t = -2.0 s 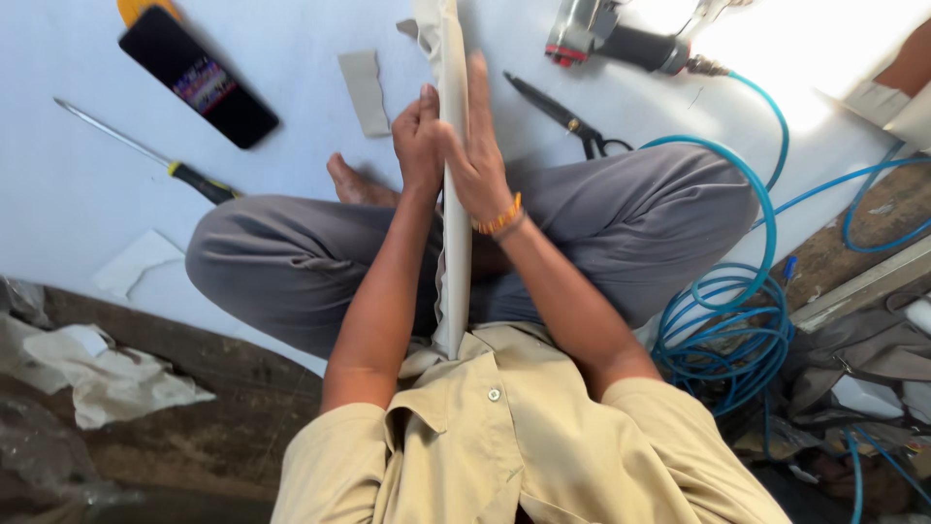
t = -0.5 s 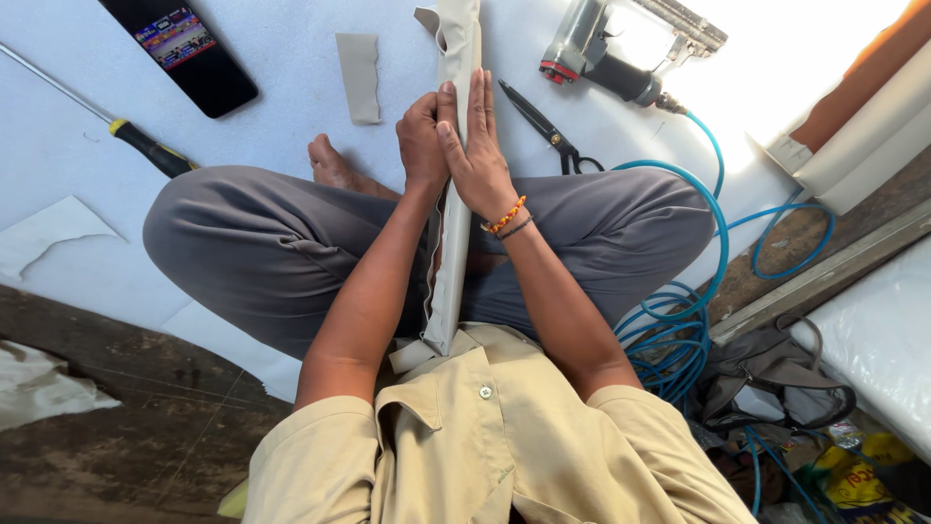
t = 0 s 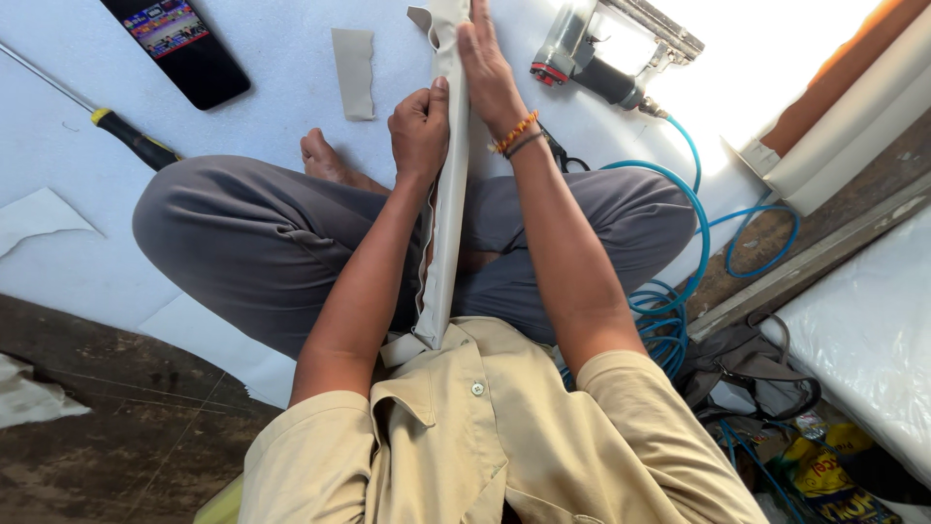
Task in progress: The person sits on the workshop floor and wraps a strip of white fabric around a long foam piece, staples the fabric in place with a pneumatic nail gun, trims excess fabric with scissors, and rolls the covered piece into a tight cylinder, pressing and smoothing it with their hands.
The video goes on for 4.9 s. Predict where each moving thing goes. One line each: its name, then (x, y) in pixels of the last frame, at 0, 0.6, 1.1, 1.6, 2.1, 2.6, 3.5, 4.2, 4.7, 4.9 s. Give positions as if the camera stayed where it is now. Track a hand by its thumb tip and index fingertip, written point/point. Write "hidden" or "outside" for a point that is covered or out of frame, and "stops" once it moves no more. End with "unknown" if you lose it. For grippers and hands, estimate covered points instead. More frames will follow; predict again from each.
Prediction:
pneumatic nail gun with red cap: (604, 55) (604, 55) (604, 55) (601, 47) (526, 89) (505, 67) (498, 98) (609, 26) (612, 56) (612, 56)
left hand: (445, 57)/(440, 113) (431, 61)/(437, 116) (445, 62)/(445, 76) (465, 65)/(456, 109) (463, 63)/(452, 109) (458, 60)/(449, 96) (463, 65)/(454, 91) (480, 123)/(448, 134) (452, 124)/(438, 140) (454, 128)/(442, 144)
right hand: outside (425, 197)/(464, 143) (401, 58)/outside (573, 84)/(594, 53) (544, 118)/(537, 70) (532, 97)/(530, 59) (522, 137)/(516, 94) (580, 73)/(597, 29) (481, 172)/(477, 146) (433, 206)/(456, 152)

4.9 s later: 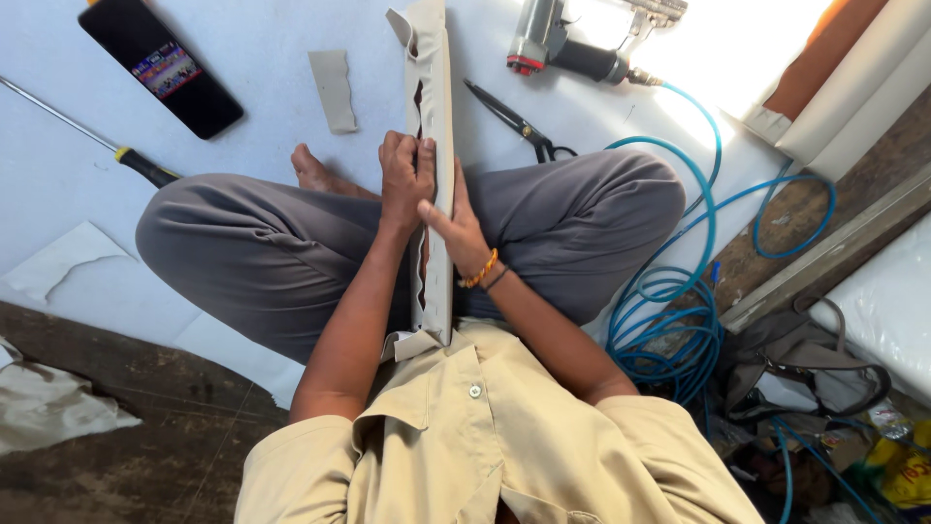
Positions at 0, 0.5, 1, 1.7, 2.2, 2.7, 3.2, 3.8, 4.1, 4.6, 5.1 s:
long foam piece wrapped in white fabric: (438, 175) (435, 177) (435, 177) (447, 184) (458, 181) (459, 186) (453, 170) (414, 48) (439, 219) (424, 213) (155, 113)
pneumatic nail gun with red cap: (582, 38) (582, 38) (582, 38) (572, 20) (497, 116) (475, 122) (613, 29) stops
large black scissors: (527, 131) (527, 131) (527, 131) (527, 131) (527, 131) (527, 131) (527, 131) hidden hidden hidden (499, 101)
left hand: (433, 128)/(426, 146) (426, 129)/(422, 151) (428, 131)/(426, 147) (445, 129)/(419, 122) (447, 129)/(424, 122) (444, 129)/(421, 118) (431, 105)/(453, 114) (410, 132)/(391, 54) (440, 239)/(452, 160) (429, 219)/(444, 165) (65, 119)/outside
right hand: (420, 206)/(443, 154) (423, 188)/(456, 133) (423, 186)/(444, 122) (558, 62)/(574, 27) (512, 151)/(510, 115) (495, 154)/(487, 117) (594, 74)/(602, 28) (434, 116)/(420, 66) (403, 150)/(392, 132) (409, 149)/(407, 115) (520, 107)/(523, 97)

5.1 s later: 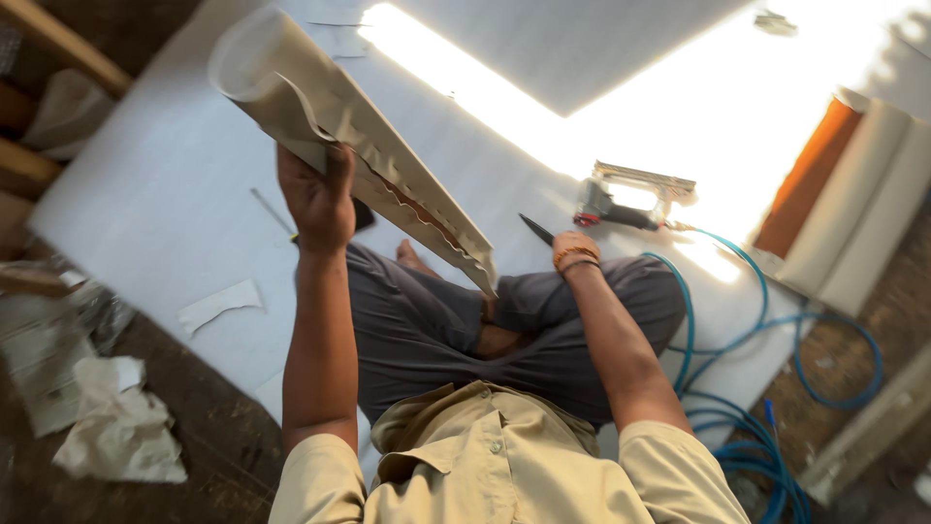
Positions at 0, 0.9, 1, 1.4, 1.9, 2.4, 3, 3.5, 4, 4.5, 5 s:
long foam piece wrapped in white fabric: (371, 160) (413, 364) (414, 363) (411, 365) (407, 368) (405, 361) (410, 361) (412, 363) (409, 364) (387, 364) (406, 359)
large black scissors: (545, 234) (585, 184) (580, 202) (482, 315) (467, 283) (391, 327) (358, 338) (368, 339) (374, 348) (375, 362) (367, 393)
left hand: (342, 150)/(325, 117) (295, 390)/(228, 384) (285, 391)/(242, 374) (285, 400)/(260, 393) (271, 401)/(260, 394) (269, 396)/(262, 392) (275, 380)/(269, 381) (265, 382)/(269, 383) (260, 388)/(265, 386) (253, 385)/(253, 386) (255, 400)/(258, 403)
right hand: (561, 242)/(564, 238) (600, 170)/(586, 170) (587, 183)/(571, 197) (486, 353)/(471, 332) (499, 341)/(491, 304) (440, 361)/(420, 302) (407, 351)/(402, 304) (408, 346)/(416, 309) (417, 353)/(422, 322) (411, 388)/(426, 351) (425, 417)/(413, 384)

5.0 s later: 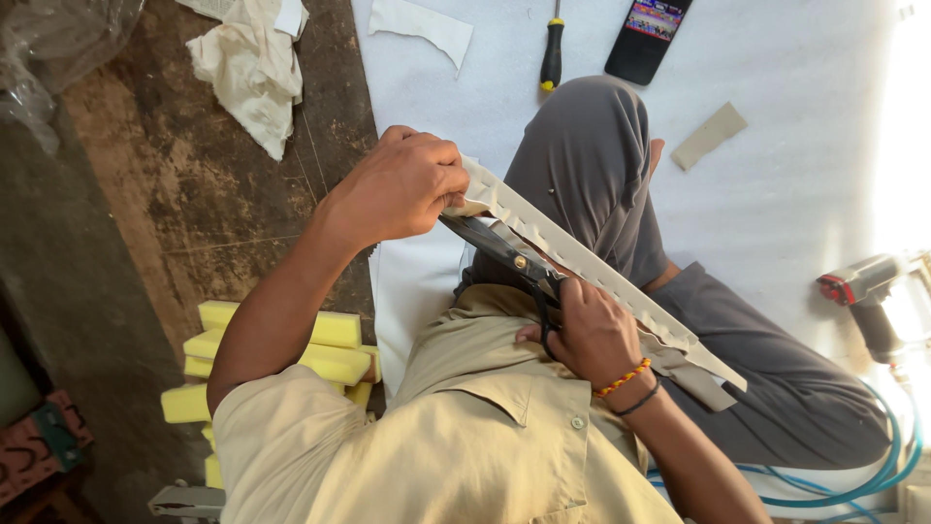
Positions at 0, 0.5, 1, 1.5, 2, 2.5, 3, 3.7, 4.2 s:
large black scissors: (519, 263) (492, 253) (492, 251) (486, 253) (465, 243) (509, 286) (485, 279) (475, 264) (473, 262)
small beige fabric offcut: hidden hidden hidden (435, 181) (412, 166) (372, 97) stops
left hand: (446, 196)/(448, 202) (441, 187)/(440, 196) (448, 176)/(443, 176) (428, 172)/(420, 168) (405, 167)/(391, 167) (432, 182)/(433, 136) (438, 176)/(445, 167) (429, 187)/(440, 183) (425, 187)/(436, 182)
right hand: (550, 329)/(567, 297) (487, 310)/(532, 298) (485, 311)/(528, 304) (483, 312)/(523, 308) (474, 298)/(509, 289) (558, 360)/(522, 359) (538, 331)/(495, 346) (502, 314)/(491, 333) (496, 319)/(489, 331)

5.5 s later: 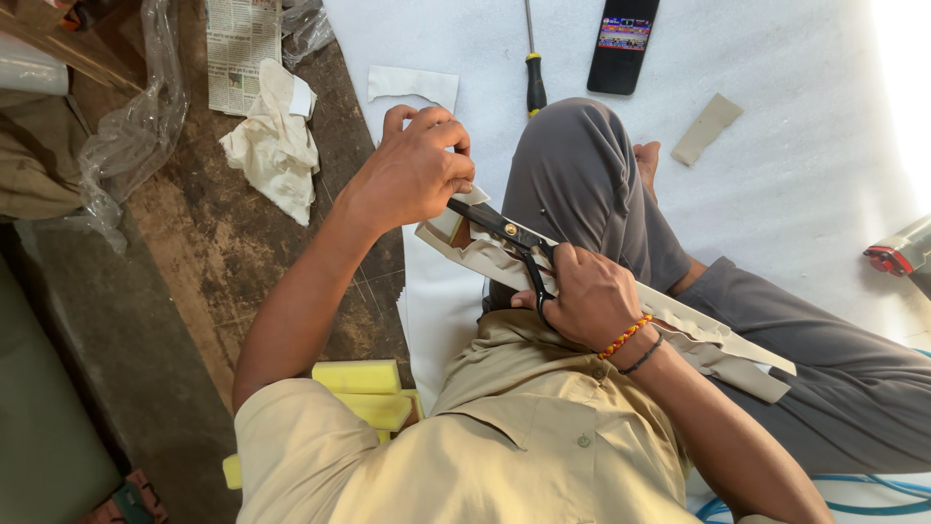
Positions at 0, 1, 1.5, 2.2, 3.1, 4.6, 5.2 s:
long foam piece wrapped in white fabric: (618, 298) (565, 294) (494, 263) (790, 140) (558, 239) (583, 265) (579, 259)
large black scissors: (511, 231) (769, 221) outside (912, 234) (663, 209) (531, 295) (522, 288)
left hand: (467, 188)/(461, 187) (466, 216)/(462, 180) (678, 353)/(673, 326) (813, 41)/outside (454, 188)/(453, 184) (477, 219)/(474, 214) (463, 211)/(468, 213)
right hand: (510, 300)/(566, 274) (699, 282)/(759, 298) (879, 500)/(881, 496) (782, 276)/(819, 261) (631, 260)/(652, 242) (593, 353)/(550, 362) (553, 353)/(546, 355)

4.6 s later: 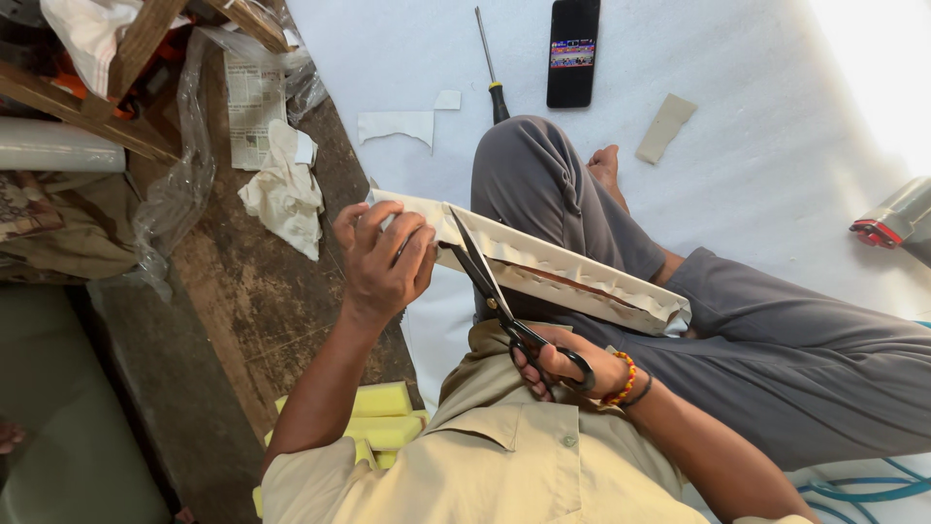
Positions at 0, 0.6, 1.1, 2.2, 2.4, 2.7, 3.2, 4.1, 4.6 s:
long foam piece wrapped in white fabric: (535, 268) (535, 264) (525, 260) (513, 257) (511, 259) (510, 260) (509, 267) (492, 264) (482, 268)
large black scissors: (495, 301) (492, 297) (514, 282) (503, 229) (501, 231) (503, 232) (502, 239) (599, 302) (544, 276)
left hand: (433, 235)/(429, 230) (424, 230)/(428, 231) (419, 236)/(428, 235) (419, 249)/(428, 239) (421, 250)/(427, 241) (424, 251)/(427, 247) (426, 264)/(428, 259) (386, 278)/(390, 264) (392, 272)/(408, 274)
right hand: (550, 350)/(523, 366) (522, 356)/(523, 362) (562, 337)/(564, 337) (540, 274)/(562, 240) (544, 275)/(565, 243) (544, 277)/(566, 246) (541, 287)/(564, 253) (611, 376)/(627, 321) (570, 327)/(604, 282)

